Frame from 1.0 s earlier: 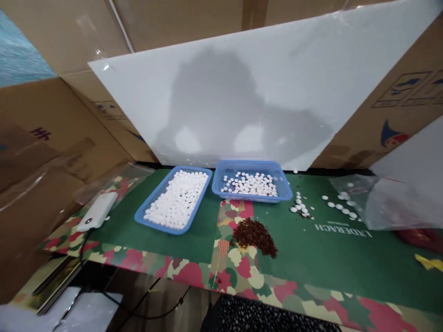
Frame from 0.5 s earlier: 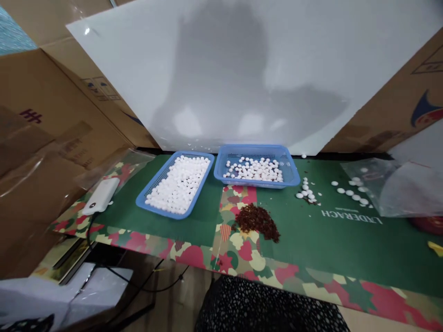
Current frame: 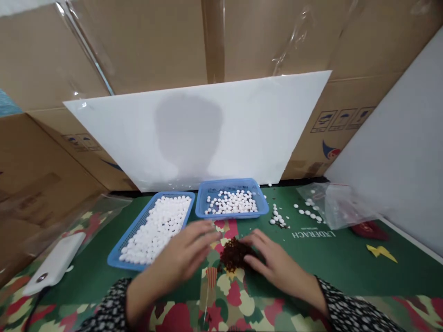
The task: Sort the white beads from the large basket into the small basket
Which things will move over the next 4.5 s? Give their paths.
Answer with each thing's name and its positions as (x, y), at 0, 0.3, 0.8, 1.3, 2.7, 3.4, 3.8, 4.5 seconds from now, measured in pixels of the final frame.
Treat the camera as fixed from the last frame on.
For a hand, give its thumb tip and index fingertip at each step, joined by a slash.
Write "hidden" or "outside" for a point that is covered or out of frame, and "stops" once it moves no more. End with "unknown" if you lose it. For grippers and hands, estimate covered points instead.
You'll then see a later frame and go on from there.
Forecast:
pile of small dark red-brown pieces: (235, 255) (233, 251) (238, 246) (244, 249) stops
left hand: (204, 247)/(219, 234) (233, 308)/(235, 248) (240, 275)/(237, 233) (177, 217)/(177, 208) (230, 211)/(231, 214) (236, 217)/(237, 221) (237, 218)/(235, 224) (238, 220)/(234, 227)
right hand: (247, 256)/(240, 243) (239, 262)/(232, 247) (243, 258)/(241, 252) (223, 294)/(215, 289) (240, 229)/(241, 234) (238, 220)/(240, 223) (241, 221)/(240, 224) (238, 222)/(233, 220)

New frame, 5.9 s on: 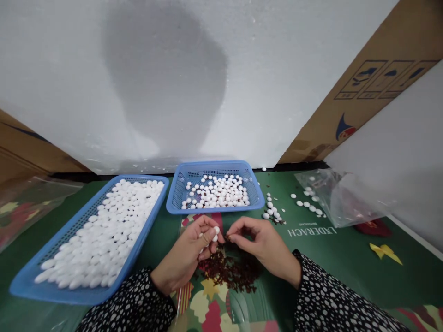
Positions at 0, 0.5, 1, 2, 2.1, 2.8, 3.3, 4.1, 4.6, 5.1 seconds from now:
handful of white beads: (209, 238) (211, 240) (211, 240) (207, 238) (208, 238) (202, 231) (203, 231) (204, 236) (201, 233) (206, 240)
white bead: (217, 230) (220, 233) (220, 234) (227, 216) (233, 188) hidden hidden hidden hidden hidden
white bead: hidden hidden hidden hidden hidden (215, 228) (217, 230) (221, 235) (220, 234) hidden
right hand: (231, 234)/(229, 237) (230, 236)/(228, 240) (228, 235)/(227, 238) (231, 215)/(222, 209) (236, 195)/(227, 188) (227, 225)/(219, 225) (229, 232)/(230, 230) (224, 238)/(229, 240) (222, 237)/(214, 236) (230, 248)/(227, 249)

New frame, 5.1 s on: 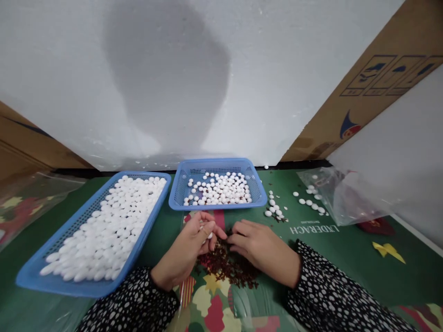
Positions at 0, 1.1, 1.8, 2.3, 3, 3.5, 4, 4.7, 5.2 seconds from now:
left hand: (218, 219)/(215, 225) (225, 225)/(222, 227) (229, 230)/(224, 234) (225, 227)/(219, 233) (221, 223)/(222, 232) (224, 226)/(223, 231) (222, 223)/(220, 226) (225, 226)/(220, 229) (226, 226)/(223, 223)
right hand: (232, 244)/(228, 245) (233, 226)/(235, 233) (232, 225)/(229, 232) (229, 228)/(222, 231) (239, 205)/(234, 205) (239, 235)/(243, 238) (227, 228)/(227, 232) (225, 227)/(229, 233) (225, 232)/(217, 229)

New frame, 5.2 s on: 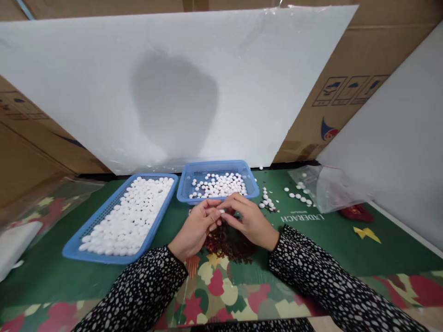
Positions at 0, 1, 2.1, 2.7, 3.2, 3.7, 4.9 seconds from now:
left hand: (222, 208)/(221, 209) (223, 210)/(223, 210) (221, 209)/(220, 214) (224, 212)/(222, 215) (225, 212)/(222, 213) (225, 211)/(224, 213) (215, 208)/(212, 205)
right hand: (222, 214)/(215, 211) (237, 220)/(236, 222) unknown

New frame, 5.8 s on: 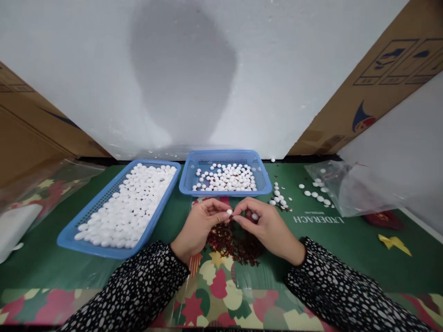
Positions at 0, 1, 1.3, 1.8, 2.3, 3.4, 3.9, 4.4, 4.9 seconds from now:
white bead: (229, 212) (231, 221) (233, 211) hidden hidden hidden hidden hidden hidden
left hand: (233, 213)/(230, 211) (232, 221)/(217, 207) (231, 214)/(221, 205) (229, 219)/(235, 221) (156, 197)/(157, 193) (220, 199)/(224, 200) (216, 201)/(222, 200) (229, 203)/(223, 211) (233, 206)/(225, 213)
right hand: (236, 215)/(236, 218) (233, 219)/(224, 221) (236, 211)/(233, 212) (240, 191)/(231, 192) (232, 230)/(222, 233) (230, 229)/(233, 230) (225, 232)/(226, 234) (236, 212)/(234, 215) (235, 216)/(234, 218)

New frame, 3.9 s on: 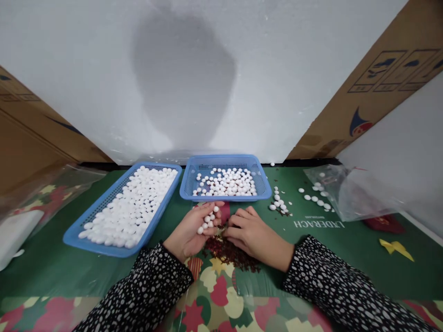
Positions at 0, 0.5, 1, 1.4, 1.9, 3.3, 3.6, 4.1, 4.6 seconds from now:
white bead: hidden (226, 214) (229, 217) (229, 218) (230, 219) (230, 218) (231, 218) (230, 217) (245, 174)
left hand: (217, 206)/(222, 205) (229, 208)/(224, 216) (233, 211)/(226, 218) (233, 213)/(227, 219) (234, 214)/(228, 219) (234, 212)/(227, 219) (234, 214)/(227, 220) (232, 210)/(227, 216) (222, 201)/(217, 216)
right hand: (226, 238)/(227, 239) (237, 217)/(235, 220) (236, 221)/(235, 223) (236, 220)/(234, 222) (235, 219)/(234, 222) (236, 221)/(235, 224) (235, 220)/(235, 224) (233, 221)/(227, 211) (246, 178)/(242, 174)

